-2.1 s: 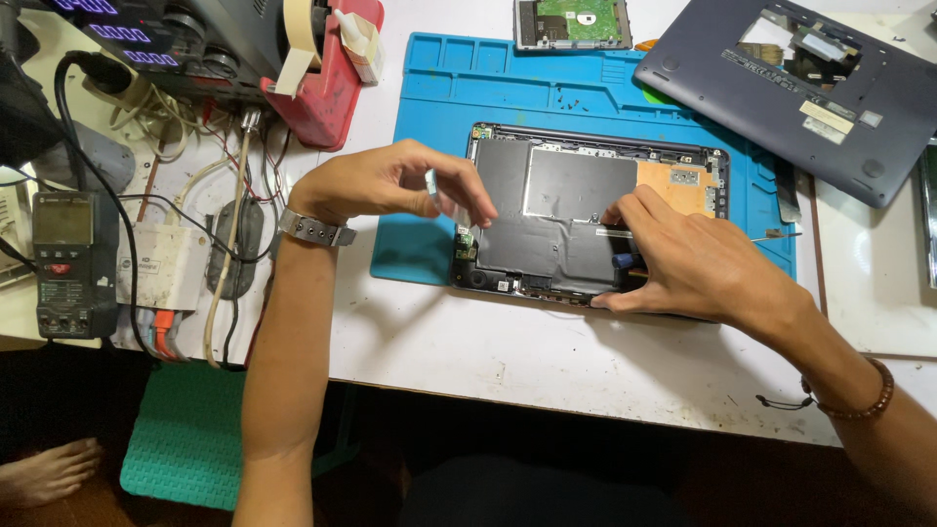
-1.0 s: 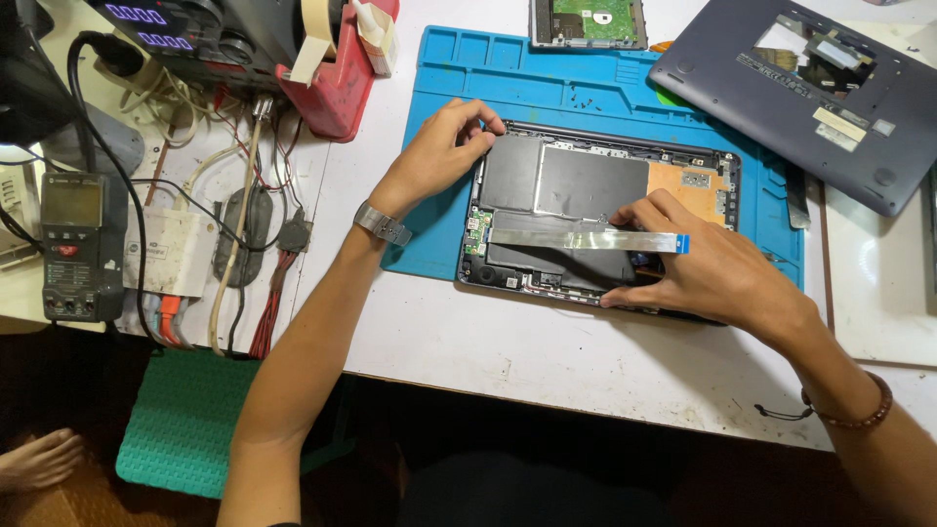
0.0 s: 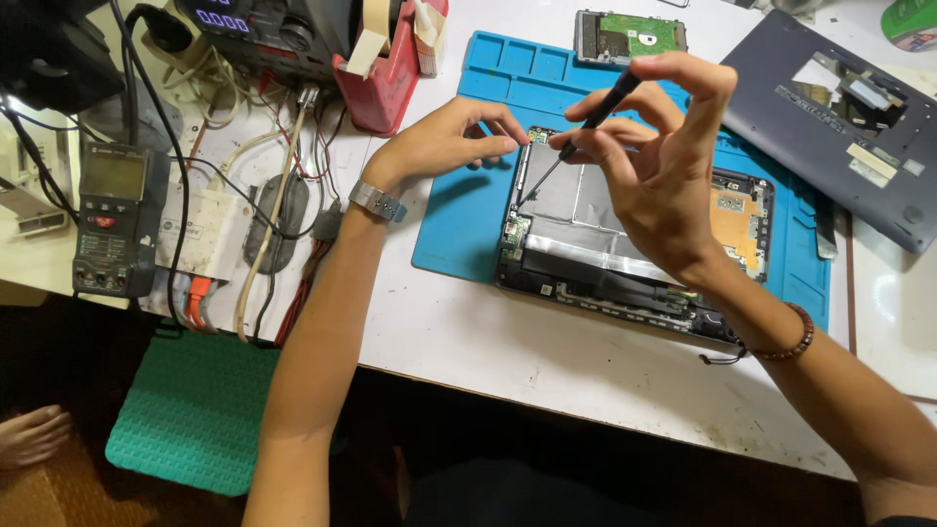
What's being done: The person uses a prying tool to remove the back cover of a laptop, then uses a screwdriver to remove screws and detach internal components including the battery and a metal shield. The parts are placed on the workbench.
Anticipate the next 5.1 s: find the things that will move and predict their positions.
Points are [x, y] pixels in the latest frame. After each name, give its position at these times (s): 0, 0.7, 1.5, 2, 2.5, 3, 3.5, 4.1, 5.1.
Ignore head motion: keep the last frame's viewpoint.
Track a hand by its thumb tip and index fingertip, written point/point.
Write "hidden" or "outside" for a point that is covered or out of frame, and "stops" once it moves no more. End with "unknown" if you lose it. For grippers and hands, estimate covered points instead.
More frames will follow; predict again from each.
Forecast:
dark screwdriver with blue cap: [578, 135] [556, 144] [543, 134] [558, 110] [551, 125] [579, 123] outside [756, 261] [764, 262]
black L-shaped laptop battery: [568, 249] [568, 249] [568, 249] [568, 249] [568, 249] [568, 249] [568, 249] [568, 249] [588, 242]
left hand: [514, 141]/[527, 145] [536, 167]/[552, 181] [544, 166]/[548, 164] [560, 151]/[526, 144] [552, 171]/[558, 161] [518, 214]/[513, 194] [585, 136]/[582, 148] [648, 126]/[607, 123] [554, 128]/[549, 139]
right hand: [583, 132]/[641, 77] [529, 145]/[593, 90] [562, 98]/[576, 94] [538, 147]/[576, 74] [577, 99]/[582, 79] [567, 112]/[612, 64] outside [756, 276]/[728, 256] [680, 239]/[708, 267]

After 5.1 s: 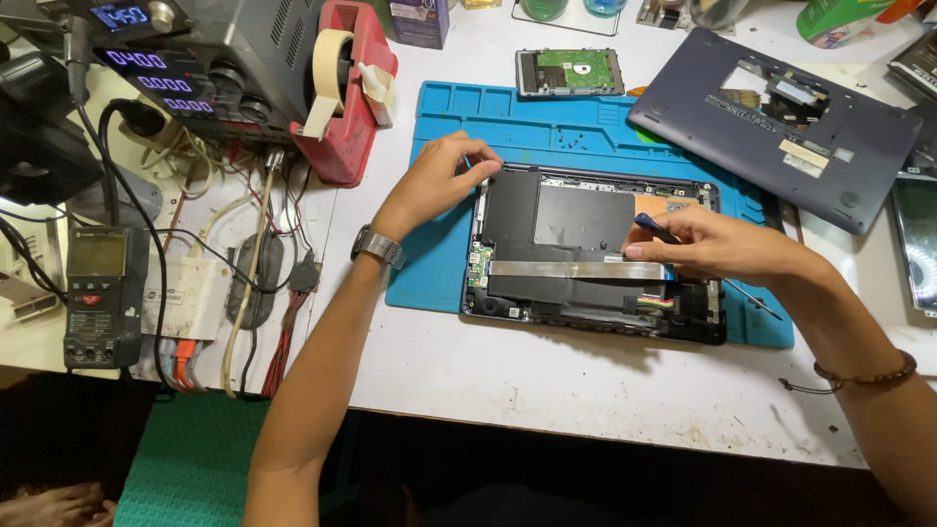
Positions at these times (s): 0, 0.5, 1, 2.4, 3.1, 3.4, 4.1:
dark screwdriver with blue cap: [703, 263] [730, 228] [776, 108] [519, 83] [508, 89] [501, 93] [488, 83]
black L-shaped laptop battery: [545, 263] [591, 244] [620, 124] [462, 48] stops
left hand: [497, 162]/[496, 172] [499, 161]/[508, 157] [468, 139]/[470, 149] [473, 162]/[481, 164] [473, 165]/[484, 163] [473, 162]/[483, 159] [501, 103]/[464, 114]
right hand: [624, 251]/[655, 275] [688, 236]/[675, 248] [715, 100]/[719, 118] [521, 81]/outside [511, 83]/[542, 27] [502, 88]/[527, 24] [460, 81]/[499, 38]

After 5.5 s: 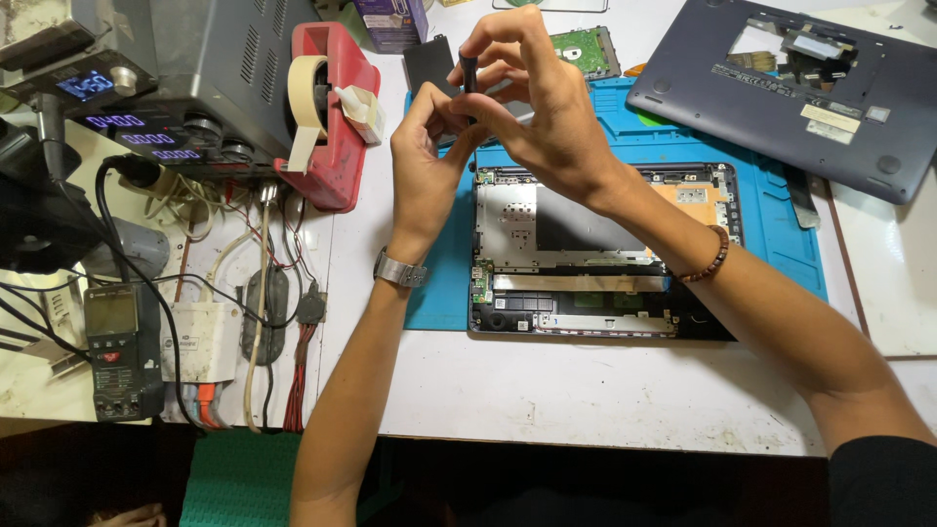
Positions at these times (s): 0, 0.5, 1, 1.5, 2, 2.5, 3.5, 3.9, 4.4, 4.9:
dark screwdriver with blue cap: [470, 102] [467, 102] [475, 93] [502, 105] [516, 91] [595, 38] [574, 44] [561, 63] [561, 69] [549, 90]
left hand: [494, 119]/[465, 126] [488, 116]/[464, 126] [472, 116]/[490, 108] [482, 175]/[482, 163] [482, 177]/[483, 175] [515, 172]/[510, 155] [487, 178]/[490, 172] stops
right hand: [449, 105]/[477, 52] [446, 103]/[471, 53] [480, 75]/[475, 30] [508, 69]/[526, 50] [518, 90]/[545, 37] [595, 18]/outside [574, 38]/outside [572, 29]/outside [576, 31]/outside [568, 39]/[601, 1]

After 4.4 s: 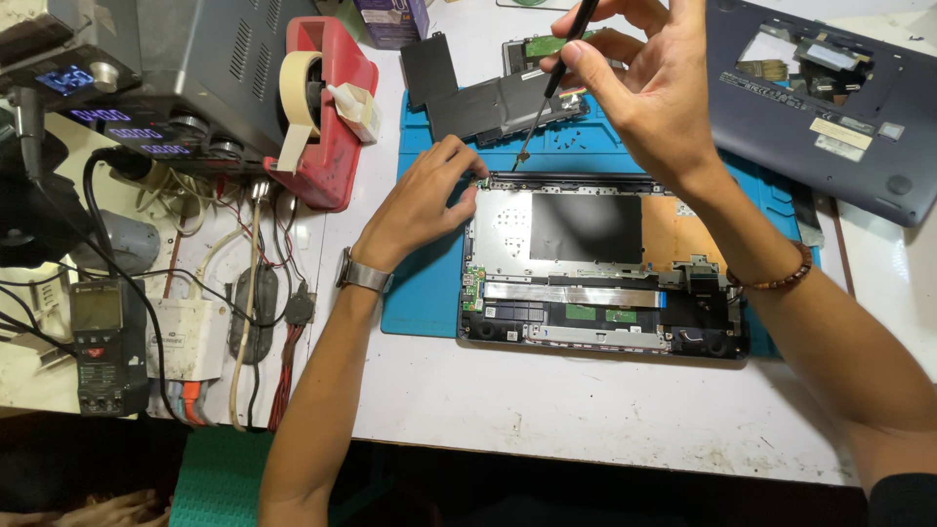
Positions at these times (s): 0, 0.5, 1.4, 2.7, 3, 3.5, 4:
dark screwdriver with blue cap: [553, 81] [540, 101] [464, 213] [465, 245] [462, 240] stops
left hand: [473, 189]/[482, 180] [478, 187]/[481, 179] [455, 214]/[466, 202] [455, 236]/[440, 241] [455, 243]/[443, 247] [463, 263]/[464, 263] [467, 271]/[470, 266]
right hand: [570, 41]/outside [561, 49]/[596, 11] [460, 224]/[470, 160] [445, 266]/[475, 236] [441, 281]/[474, 226] [484, 205]/[482, 192] [481, 210]/[478, 197]

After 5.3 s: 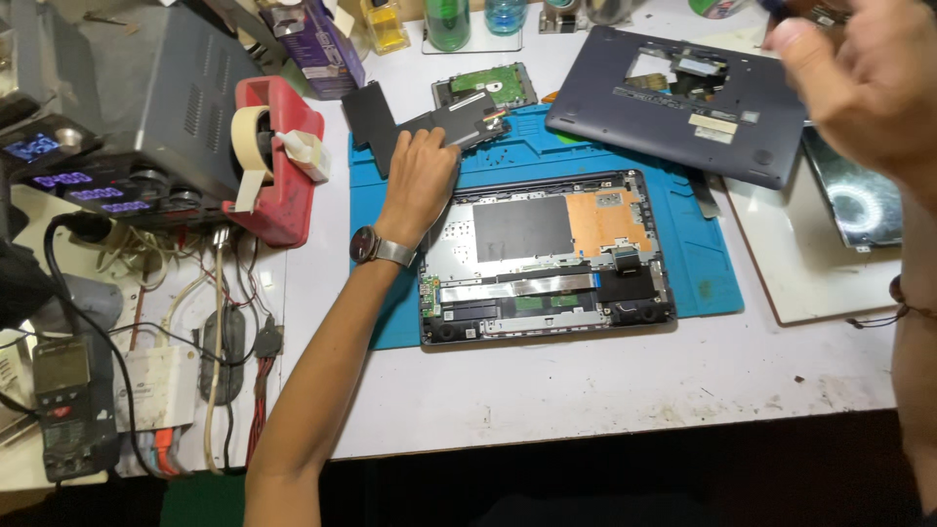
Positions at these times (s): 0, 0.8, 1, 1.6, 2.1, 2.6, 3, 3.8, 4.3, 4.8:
dark screwdriver with blue cap: [783, 15] [727, 100] [715, 107] [864, 164] [859, 107] [803, 106] [791, 107] [757, 110] stops
dark blue laptop back cover: [681, 102] [686, 99] [683, 101] [856, 161] [859, 160] [824, 162] [703, 142] stops
left hand: [450, 156]/[449, 170] [434, 175]/[440, 166] [429, 176]/[434, 167] [425, 176]/[428, 173] [418, 174]/[420, 170] [399, 171]/[381, 174] [403, 169]/[400, 174] [424, 208]/[430, 202] [435, 212]/[437, 202] [433, 210]/[435, 198]
right hand: [797, 11]/[775, 32] [657, 183]/[699, 90] [658, 179]/[691, 79] [774, 207]/[857, 163] [855, 129]/[874, 125] [827, 120]/[819, 77] [703, 137]/[709, 100] [452, 204]/[445, 203] [452, 211]/[448, 209] [450, 202]/[450, 205]

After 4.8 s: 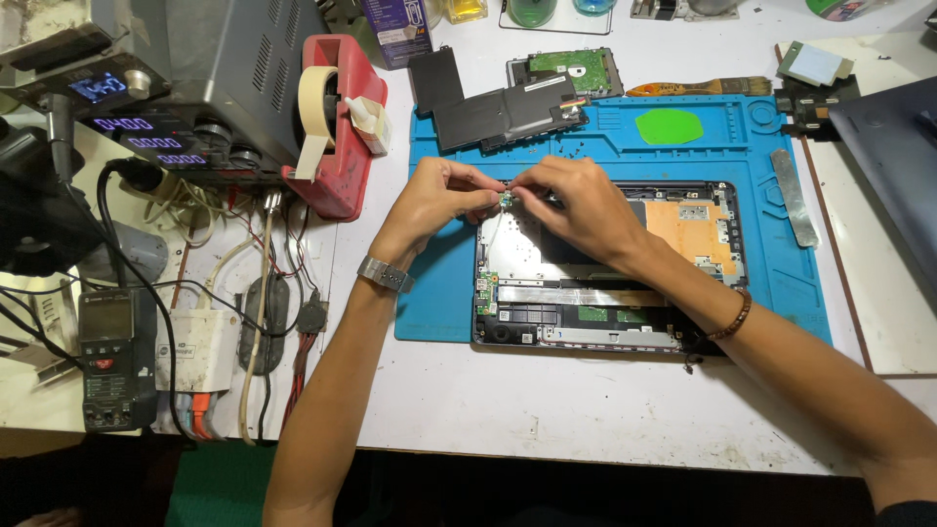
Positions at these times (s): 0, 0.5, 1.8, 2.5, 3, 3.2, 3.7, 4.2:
tiny green circuit board: [507, 199] [509, 190] [554, 149] stops
thin white ribbon cable: [493, 234] [491, 234] [484, 245] [481, 246] [483, 244] [485, 240] [494, 239] [517, 171]
left hand: [500, 201]/[503, 188] [511, 213]/[508, 201] [500, 213]/[496, 204] [495, 216]/[494, 208] [496, 206]/[488, 201] [498, 204]/[489, 199] [499, 202]/[496, 195] [498, 185]/[495, 172]
right hand: [520, 194]/[519, 197] [523, 186]/[525, 192] [509, 276]/[502, 272] [493, 282]/[490, 277] [508, 239]/[508, 227] [498, 232]/[499, 214] [531, 179]/[535, 180] [542, 184]/[546, 181]

